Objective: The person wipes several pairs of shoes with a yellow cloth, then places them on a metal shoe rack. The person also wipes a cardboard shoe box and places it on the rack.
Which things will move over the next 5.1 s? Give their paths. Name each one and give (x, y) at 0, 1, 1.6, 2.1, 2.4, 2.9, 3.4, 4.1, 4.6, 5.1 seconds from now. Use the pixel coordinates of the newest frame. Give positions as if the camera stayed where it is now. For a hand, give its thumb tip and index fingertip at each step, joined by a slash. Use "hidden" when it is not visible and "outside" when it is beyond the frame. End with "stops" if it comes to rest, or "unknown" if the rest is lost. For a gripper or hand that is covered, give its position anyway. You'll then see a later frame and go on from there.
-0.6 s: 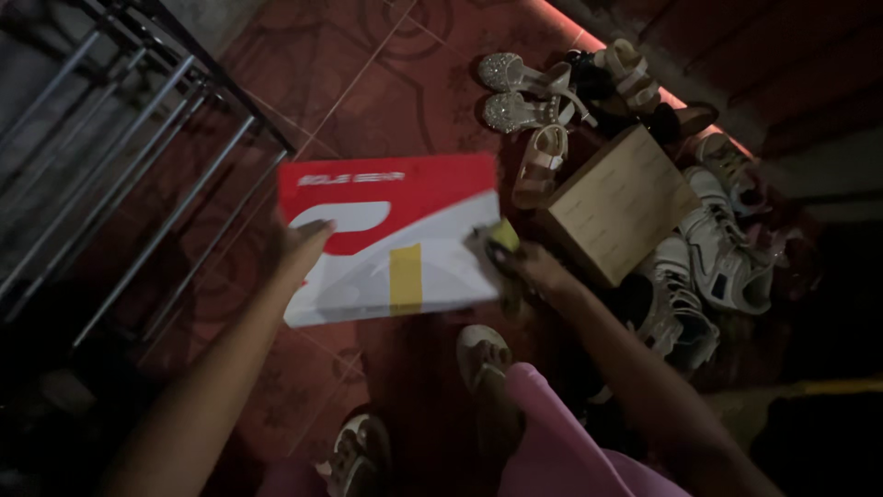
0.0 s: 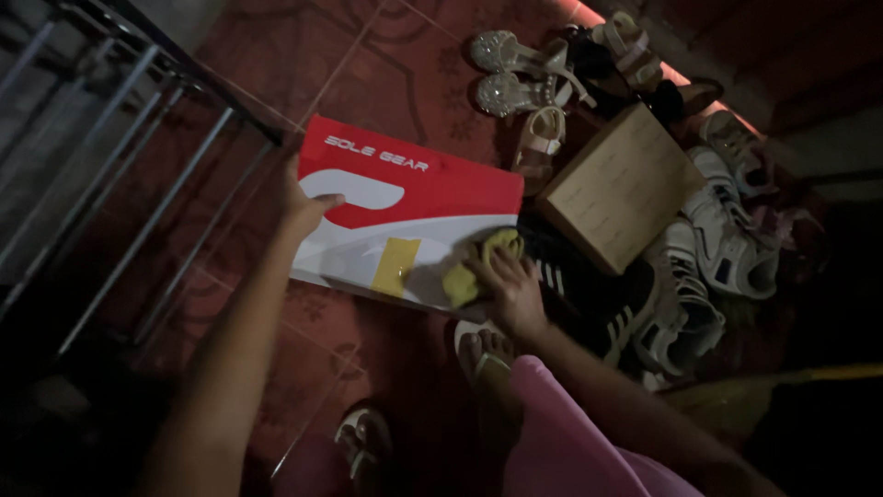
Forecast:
red and white Sole Gear shoe box: (404, 218) (400, 206) (396, 205) (378, 225) (328, 253) (272, 283) (210, 296) (92, 277) (52, 261) (29, 256)
yellow cloth: (477, 269) (522, 245) (521, 235) stops
left hand: (343, 198)/(303, 152) (294, 249)/(292, 249) (293, 251)/(285, 233) (274, 281)/(273, 269) (235, 325)/(239, 315) (192, 377)/(190, 364) (145, 404)/(138, 386) (117, 400)/(90, 396) (59, 390)/(46, 386) (78, 378)/(43, 377)
right hand: (471, 294)/(472, 252) (519, 272)/(522, 243) (467, 274)/(482, 233) (464, 285)/(463, 252) (426, 299)/(420, 261) (377, 317)/(370, 276) (327, 305)/(316, 276) (210, 208)/(214, 210) (202, 184)/(185, 172) (190, 194)/(196, 187)

